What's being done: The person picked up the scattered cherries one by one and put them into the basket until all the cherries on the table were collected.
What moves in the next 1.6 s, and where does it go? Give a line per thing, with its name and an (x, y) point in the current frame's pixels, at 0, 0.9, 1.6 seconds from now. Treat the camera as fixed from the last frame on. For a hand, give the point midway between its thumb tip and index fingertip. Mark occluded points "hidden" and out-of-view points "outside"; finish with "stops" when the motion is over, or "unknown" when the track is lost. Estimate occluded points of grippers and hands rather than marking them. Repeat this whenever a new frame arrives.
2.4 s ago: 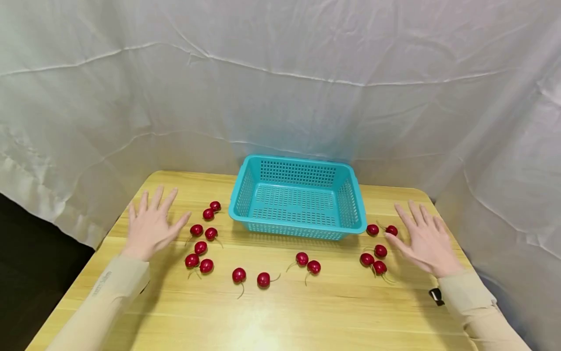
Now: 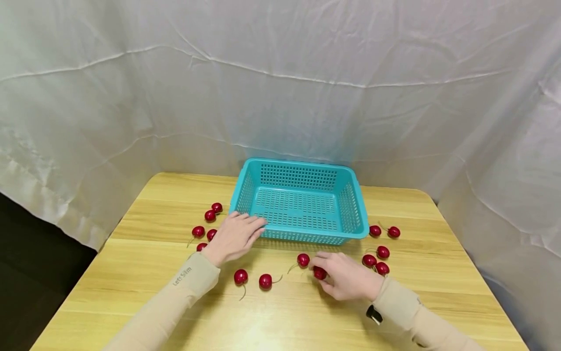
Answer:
red cherry: (320, 273) (333, 198) (327, 191)
right hand: (317, 276) (327, 202) (326, 193)

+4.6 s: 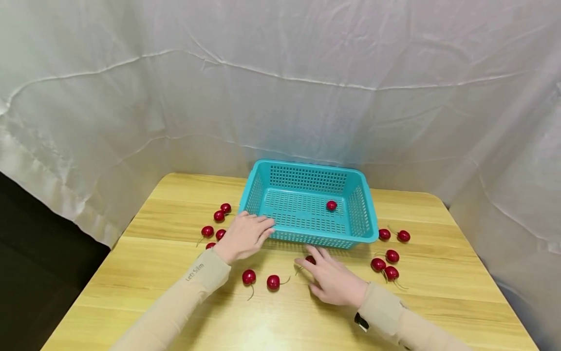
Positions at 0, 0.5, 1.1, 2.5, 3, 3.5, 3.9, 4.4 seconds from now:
red cherry: (310, 261) (309, 262) (311, 267) (326, 267) (337, 228) (341, 184) (336, 181) (336, 192)
right hand: (304, 272) (303, 277) (310, 284) (322, 273) (330, 234) (336, 191) (334, 187) (336, 199)

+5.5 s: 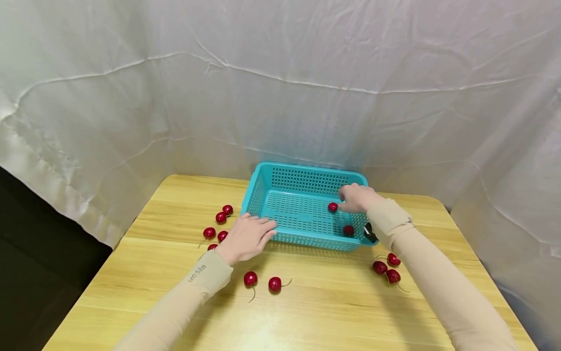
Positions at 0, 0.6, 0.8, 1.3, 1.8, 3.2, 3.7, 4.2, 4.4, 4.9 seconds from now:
red cherry: (274, 285) (274, 285) (274, 285) (274, 285) (274, 285) (274, 284) (276, 285) (280, 285) (284, 289) (294, 301)
right hand: (340, 203) (336, 217) (333, 226) (312, 252) (293, 272) (273, 302) (276, 302) (284, 303) (288, 303) (295, 304)

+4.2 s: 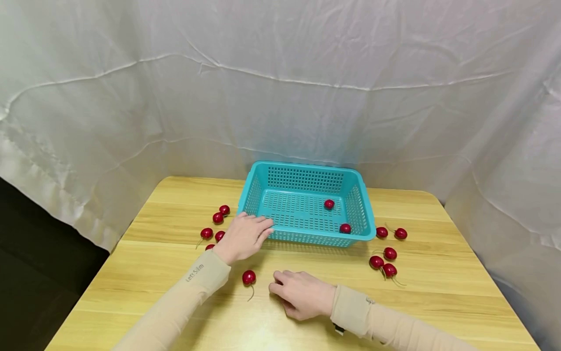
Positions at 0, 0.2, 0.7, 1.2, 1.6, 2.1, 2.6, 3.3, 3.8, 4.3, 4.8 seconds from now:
red cherry: (278, 283) (282, 287) (291, 298) (297, 296) (301, 288) (309, 280) (315, 270) (318, 257) (323, 245) (328, 226) (330, 206)
right hand: (282, 300) (285, 300) (292, 301) (296, 299) (300, 292) (307, 283) (313, 272) (316, 259) (319, 247) (324, 229) (327, 210)

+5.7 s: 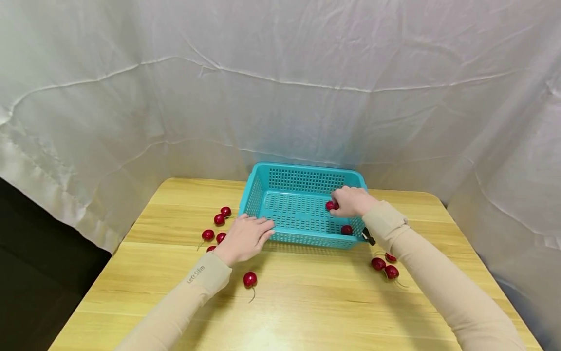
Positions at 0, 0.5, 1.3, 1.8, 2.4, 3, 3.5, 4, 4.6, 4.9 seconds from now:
red cherry: (337, 205) (324, 214) stops
red cherry: (250, 280) (250, 280) (250, 280) hidden hidden hidden (258, 269) (268, 238) (277, 194) (289, 193)
left hand: (276, 230) (276, 229) (274, 234) (275, 265) (266, 274) (259, 273) (262, 271) (278, 242) (286, 197) (298, 196)
right hand: (336, 211) (334, 216) (331, 240) (331, 242) (333, 241) (335, 240) (363, 203) (364, 202) (365, 206) (365, 206)

